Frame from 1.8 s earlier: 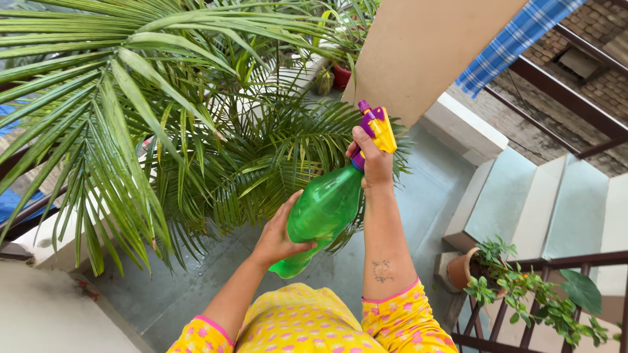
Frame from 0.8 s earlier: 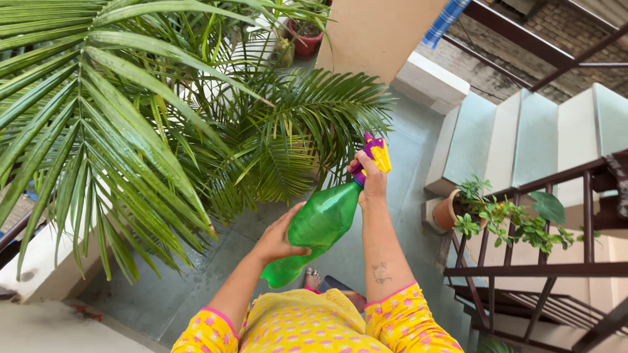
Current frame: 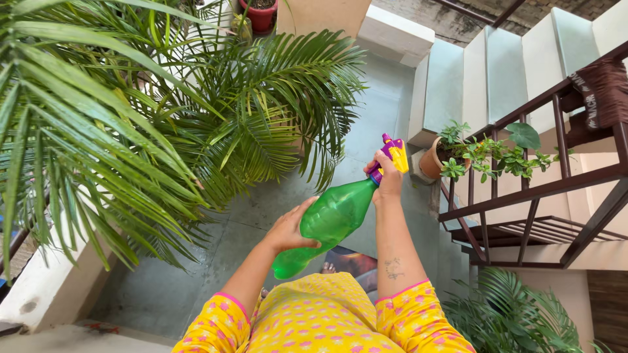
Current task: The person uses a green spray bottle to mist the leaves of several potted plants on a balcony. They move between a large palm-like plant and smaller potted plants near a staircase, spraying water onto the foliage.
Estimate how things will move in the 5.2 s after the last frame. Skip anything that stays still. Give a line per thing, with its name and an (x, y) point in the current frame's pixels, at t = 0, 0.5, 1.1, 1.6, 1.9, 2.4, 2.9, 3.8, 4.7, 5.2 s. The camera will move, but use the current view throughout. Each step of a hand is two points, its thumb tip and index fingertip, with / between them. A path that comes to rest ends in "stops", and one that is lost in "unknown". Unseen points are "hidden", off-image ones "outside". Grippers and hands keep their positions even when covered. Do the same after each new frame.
green spray bottle: (339, 211) (333, 210) (359, 205) (339, 207) (315, 214) (277, 235) (258, 246) (266, 259) (280, 236) (300, 213)
left hand: (318, 247)/(316, 197) (321, 247)/(312, 201) (346, 240)/(336, 197) (339, 246)/(317, 207) (323, 255)/(290, 221) (299, 269)/(256, 245) (287, 274)/(240, 255) (290, 274)/(264, 253) (299, 251)/(277, 230) (316, 237)/(295, 209)
right hand: (380, 152)/(377, 157) (357, 152)/(356, 155) (384, 151)/(381, 154) (344, 146)/(345, 145) (303, 155)/(303, 153) (238, 187)/(240, 185) (202, 204)/(211, 206) (203, 250)/(206, 241) (221, 213)/(230, 210) (253, 176)/(257, 175)

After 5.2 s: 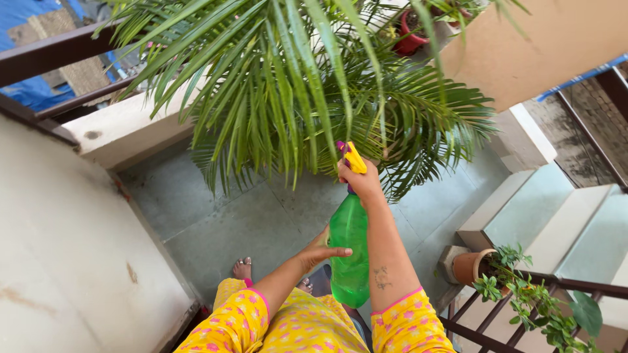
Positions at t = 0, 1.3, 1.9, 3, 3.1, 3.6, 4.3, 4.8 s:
green spray bottle: (350, 224) (420, 239) (471, 233) (275, 217) (274, 214) (299, 208) (332, 229) (263, 232)
left hand: (350, 253)/(344, 216) (394, 272)/(398, 213) (433, 266)/(434, 191) (249, 190)/(236, 144) (245, 167)/(237, 144) (301, 154)/(294, 149) (358, 195)/(346, 176) (231, 179)/(228, 170)
right hand: (338, 165)/(340, 166) (460, 187)/(457, 192) (541, 277)/(598, 178) (302, 246)/(339, 196) (301, 243)/(339, 195) (306, 243)/(349, 201) (323, 255)/(365, 218) (287, 265)/(307, 218)

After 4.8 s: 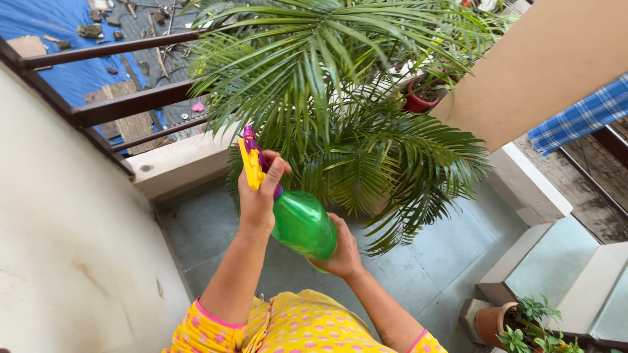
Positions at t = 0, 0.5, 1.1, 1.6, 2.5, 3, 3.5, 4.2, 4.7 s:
green spray bottle: (293, 214) (275, 211) (298, 212) (344, 230) (428, 261) (435, 277) (427, 281) (387, 270) (345, 265)
left hand: (279, 161)/(276, 158) (251, 153)/(252, 155) (284, 153)/(284, 157) (342, 170)/(340, 180) (449, 206)/(441, 213) (451, 221)/(446, 226) (437, 224)/(432, 228) (379, 210)/(376, 220) (324, 208)/(324, 217)
right hand: (308, 254)/(327, 214) (293, 257)/(307, 212) (307, 255)/(328, 216) (343, 274)/(370, 242) (411, 302)/(447, 280) (423, 316)/(458, 292) (419, 322)/(450, 293) (392, 313)/(412, 274) (356, 308)/(370, 263)

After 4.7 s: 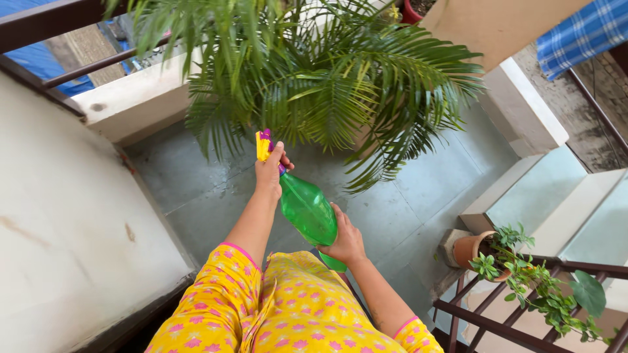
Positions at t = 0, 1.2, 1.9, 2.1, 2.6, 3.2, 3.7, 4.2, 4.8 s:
green spray bottle: (305, 206) (236, 207) (254, 202) (265, 198) (307, 207) (384, 209) (404, 231) (402, 248) (435, 238)
left hand: (280, 144)/(282, 154) (192, 158)/(196, 166) (224, 147)/(226, 155) (240, 140)/(241, 149) (309, 143)/(308, 151) (408, 144)/(400, 154) (420, 168)/(414, 177) (411, 190)/(406, 196) (456, 193)/(452, 195)
right hand: (318, 247)/(333, 203) (266, 243)/(265, 197) (274, 241)/(284, 197) (279, 240)/(294, 197) (302, 250)/(334, 214) (366, 249)/(409, 225) (392, 271)/(429, 243) (394, 289)/(427, 261) (418, 268)/(455, 256)

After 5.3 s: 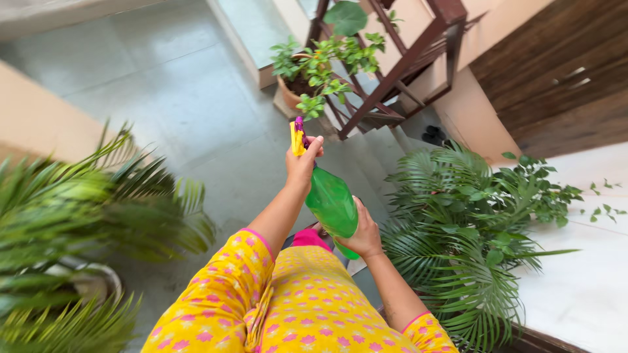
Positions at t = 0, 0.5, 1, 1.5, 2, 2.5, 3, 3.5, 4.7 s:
green spray bottle: (329, 197) (381, 153) (398, 125) (382, 108) (369, 94) (364, 94) (380, 91) (371, 104) (352, 114)
left hand: (320, 139)/(316, 143) (380, 96)/(374, 105) (399, 72)/(395, 79) (379, 63)/(375, 71) (363, 49)/(361, 59) (355, 50)/(353, 57) (380, 46)/(378, 56) (368, 63)/(365, 72) (337, 79)/(335, 86)
right hand: (333, 233)/(355, 197) (381, 191)/(404, 157) (396, 163)/(419, 132) (382, 141)/(404, 111) (371, 125)/(392, 97) (366, 123)/(385, 98) (376, 122)/(400, 98) (370, 133)/(393, 107) (365, 141)/(379, 114)

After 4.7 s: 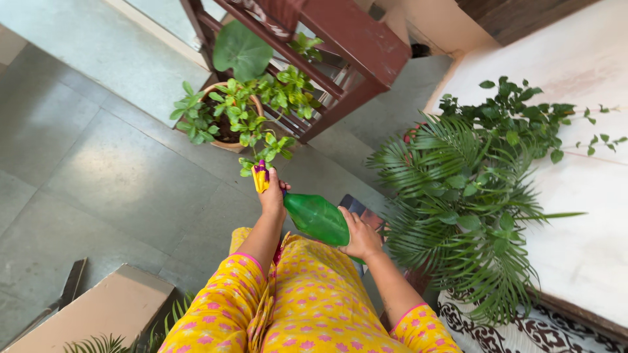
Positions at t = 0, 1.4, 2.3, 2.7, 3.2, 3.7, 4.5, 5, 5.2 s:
green spray bottle: (311, 215) (576, 187) outside (611, 172) (541, 119) (503, 110) (494, 106) (495, 94) (493, 99)
left hand: (273, 168)/(275, 174) outside (552, 120)/(534, 134) (533, 124)/(520, 134) (493, 85)/(481, 92) (473, 72)/(463, 78) (465, 81)/(457, 87) (474, 69)/(465, 75) (476, 73)/(467, 79)
right hand: (340, 249)/(342, 206) (590, 208)/(588, 186) outside outside (625, 119)/outside (567, 126)/(562, 127) (553, 113)/(550, 115) (544, 108)/(541, 110) (542, 116)/(537, 119)

